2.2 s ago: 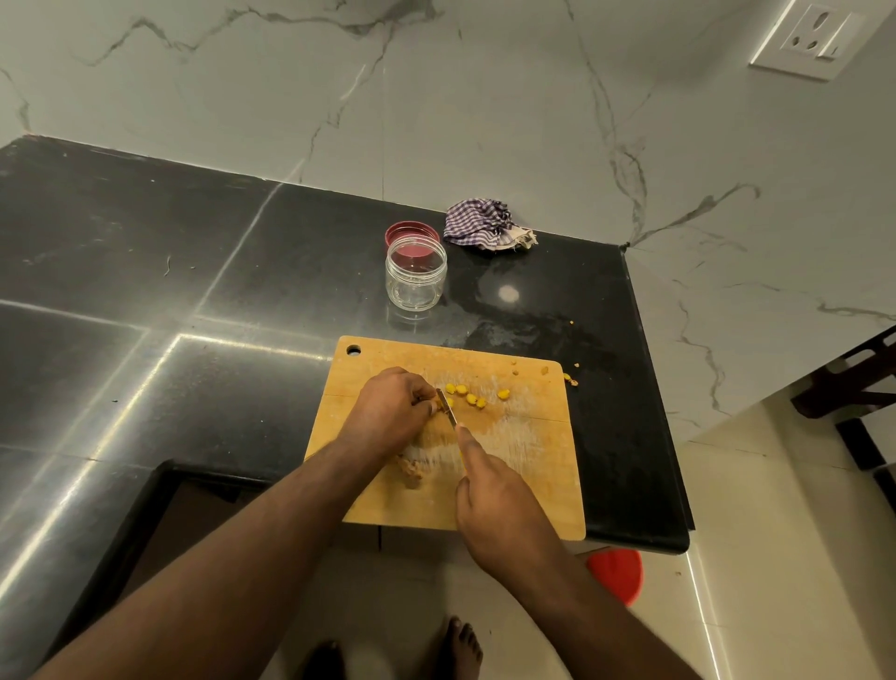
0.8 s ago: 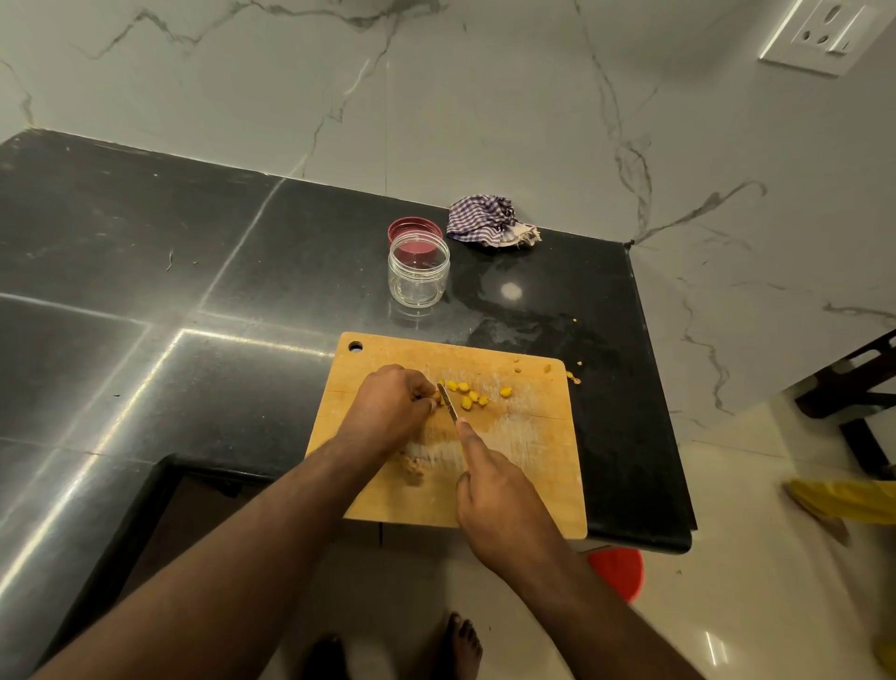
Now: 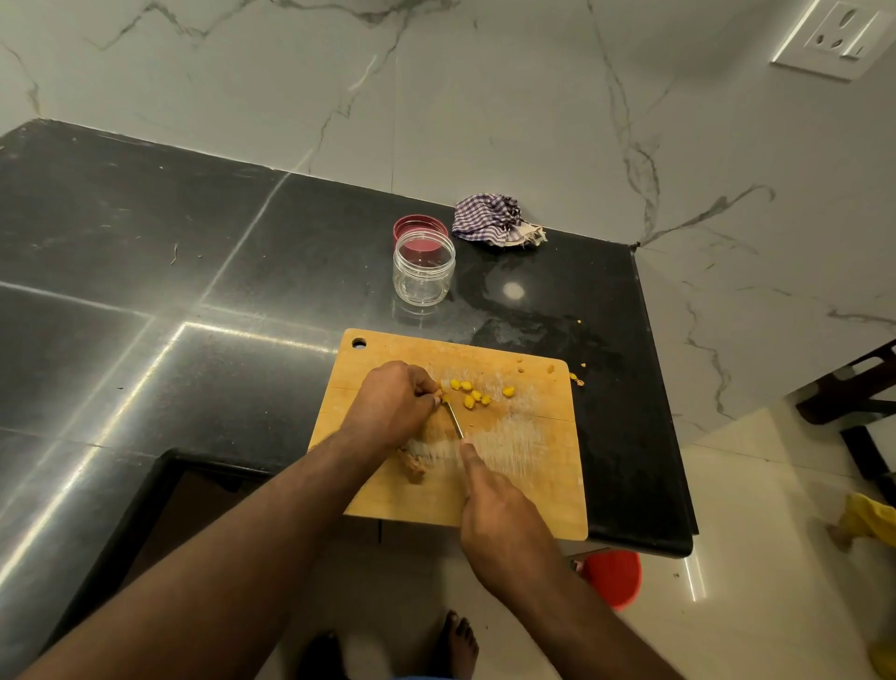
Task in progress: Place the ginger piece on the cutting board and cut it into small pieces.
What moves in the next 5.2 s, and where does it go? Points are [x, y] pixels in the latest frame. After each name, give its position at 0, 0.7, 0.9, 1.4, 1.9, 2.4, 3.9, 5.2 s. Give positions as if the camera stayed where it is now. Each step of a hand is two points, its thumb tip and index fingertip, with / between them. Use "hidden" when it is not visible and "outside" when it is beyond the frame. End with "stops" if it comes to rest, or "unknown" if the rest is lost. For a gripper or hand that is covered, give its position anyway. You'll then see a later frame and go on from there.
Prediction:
yellow-handled knife: [461, 436] [484, 460] [483, 461] [453, 418] [445, 405] [473, 427] [464, 433] [448, 415]
right hand: [466, 489]/[468, 427] [494, 482]/[482, 440] [491, 480]/[480, 435] [460, 466]/[457, 406] [454, 462]/[451, 396] [476, 471]/[479, 414] [469, 482]/[468, 423] [453, 460]/[451, 405]

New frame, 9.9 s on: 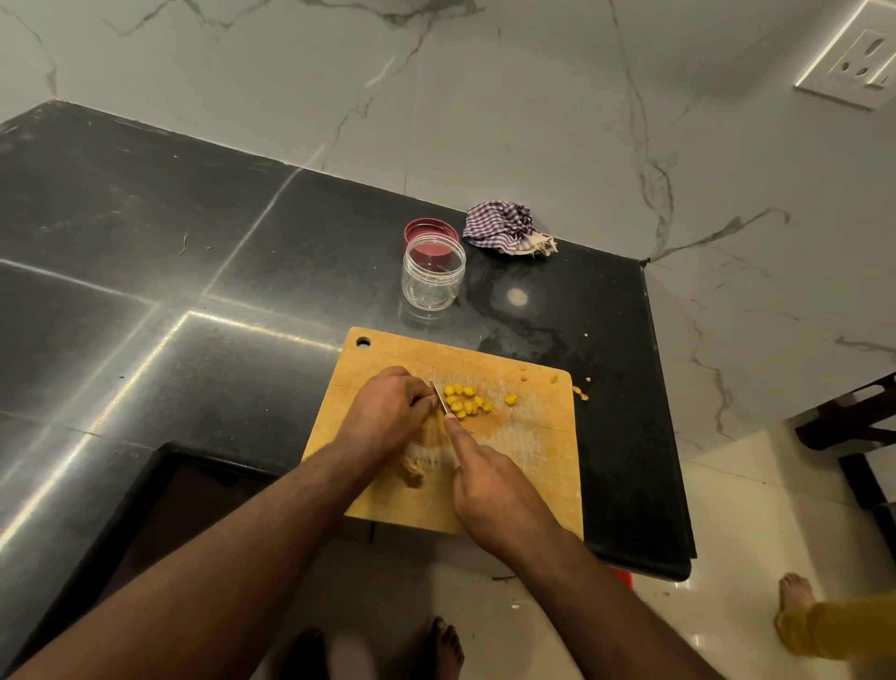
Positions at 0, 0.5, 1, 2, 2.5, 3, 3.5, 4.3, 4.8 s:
yellow-handled knife: [445, 411] [448, 419] [478, 463] [504, 455] [467, 450] [463, 465] [465, 451] [528, 460] [516, 444]
knobby ginger piece: [410, 470] [410, 470] [410, 470] [410, 470] [411, 468] [412, 467] [384, 418] [484, 397] [473, 399]
pile of yellow ginger slices: [466, 401] [466, 401] [466, 401] [462, 403] [445, 427] [425, 425] [432, 444] stops
left hand: [431, 390]/[433, 388] [431, 387]/[431, 386] [427, 395]/[431, 381] [426, 393]/[437, 369] [446, 393]/[452, 390] [411, 458]/[424, 443] [386, 413]/[388, 407] [475, 388]/[485, 378] [463, 391]/[466, 374]
right hand: [458, 456]/[449, 402] [460, 469]/[453, 408] [482, 487]/[478, 432] [506, 477]/[507, 426] [471, 479]/[470, 428] [471, 484]/[470, 434] [467, 470]/[467, 420] [531, 472]/[531, 432] [520, 464]/[517, 416]

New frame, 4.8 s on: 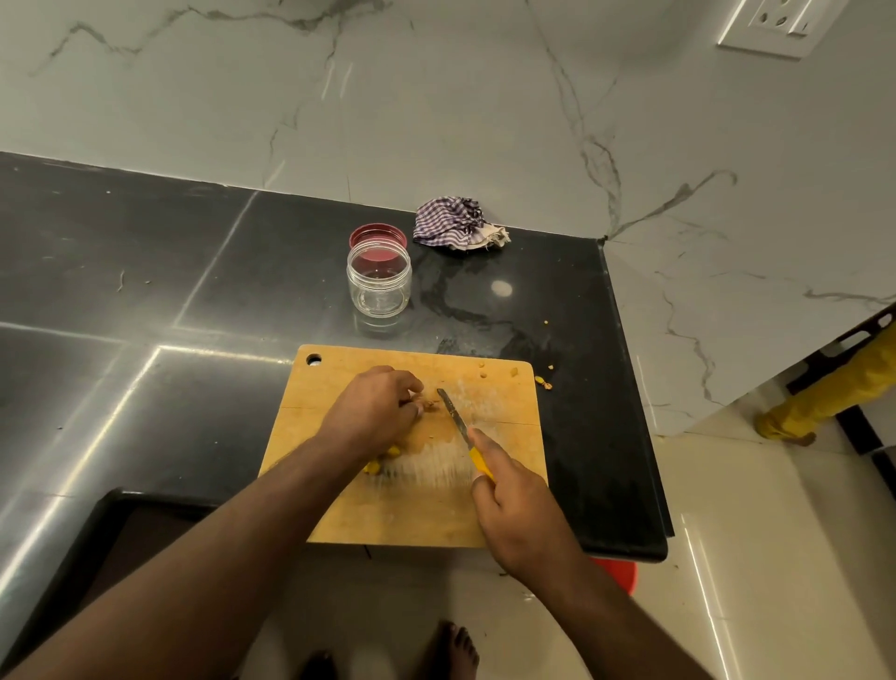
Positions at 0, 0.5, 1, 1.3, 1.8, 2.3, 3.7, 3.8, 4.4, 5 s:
yellow-handled knife: [470, 446] [454, 425] [448, 425] [485, 429] [453, 431] [456, 430] [467, 437] [490, 435] [490, 431] [461, 444]
right hand: [475, 466]/[470, 416] [460, 462]/[457, 412] [457, 473]/[453, 418] [484, 472]/[488, 418] [459, 469]/[458, 416] [459, 463]/[458, 412] [474, 468]/[471, 414] [494, 455]/[494, 403] [501, 446]/[496, 400] [464, 463]/[462, 414]

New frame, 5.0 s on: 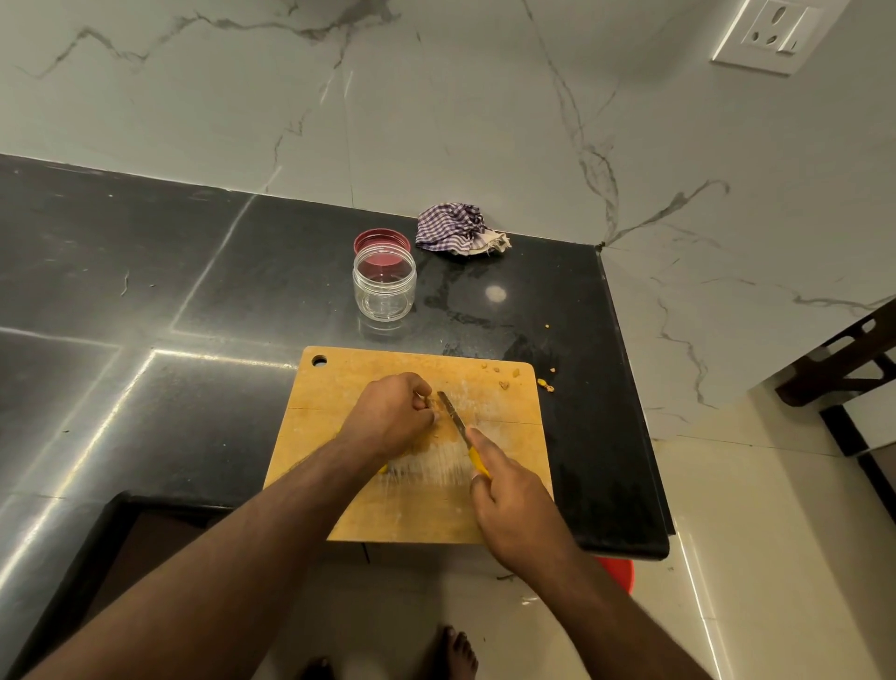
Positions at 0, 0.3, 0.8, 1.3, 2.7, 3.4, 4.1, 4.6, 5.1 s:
yellow-handled knife: [469, 444] [502, 434] [474, 450] [474, 449] [456, 441] [437, 424] [457, 444] [434, 426] [464, 442]
left hand: [433, 410]/[428, 386] [429, 409]/[416, 408] [424, 403]/[424, 399] [420, 401]/[424, 396] [418, 403]/[425, 397] [415, 405]/[424, 410] [416, 404]/[422, 399] [413, 406]/[422, 407] [415, 404]/[421, 399]
right hand: [472, 464]/[469, 416] [502, 455]/[504, 407] [478, 477]/[476, 427] [478, 475]/[478, 424] [461, 479]/[461, 424] [446, 467]/[439, 409] [461, 487]/[460, 429] [447, 472]/[438, 412] [466, 489]/[467, 430]

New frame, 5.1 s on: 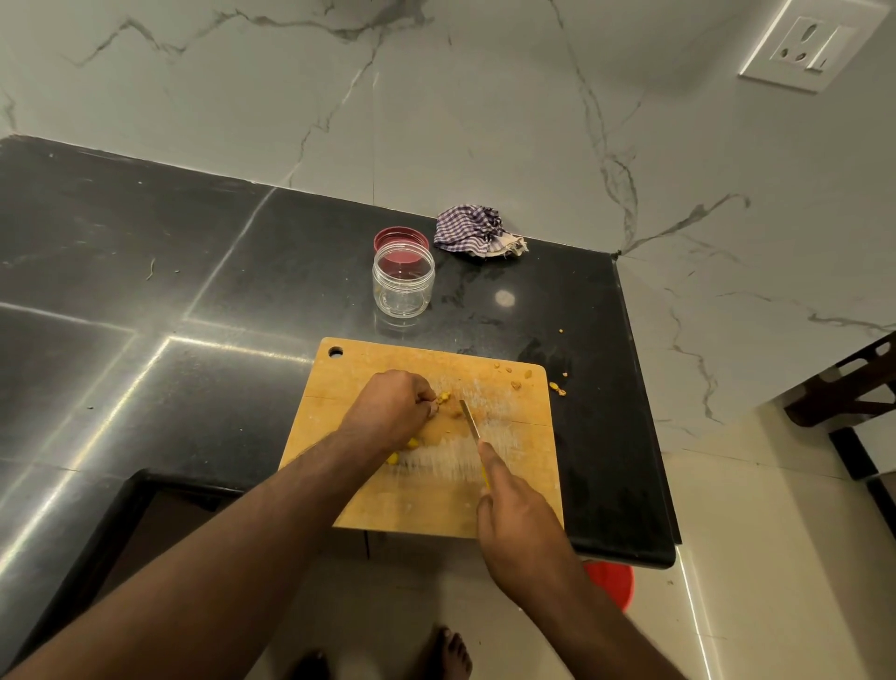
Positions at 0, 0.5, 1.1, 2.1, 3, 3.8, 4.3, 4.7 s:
yellow-handled knife: [477, 439] [446, 424] [471, 441] [473, 449] [536, 455] [534, 461] [533, 444] [523, 423]
left hand: [429, 400]/[434, 395] [424, 401]/[430, 405] [426, 402]/[428, 403] [420, 406]/[427, 399] [438, 385]/[443, 387] [466, 376]/[477, 373] [448, 371]/[459, 361] [431, 379]/[442, 370]
right hand: [478, 485]/[481, 428] [458, 470]/[450, 412] [472, 484]/[471, 427] [475, 473]/[473, 422] [542, 474]/[538, 433] [539, 480]/[535, 437] [545, 460]/[537, 418] [535, 438]/[530, 396]

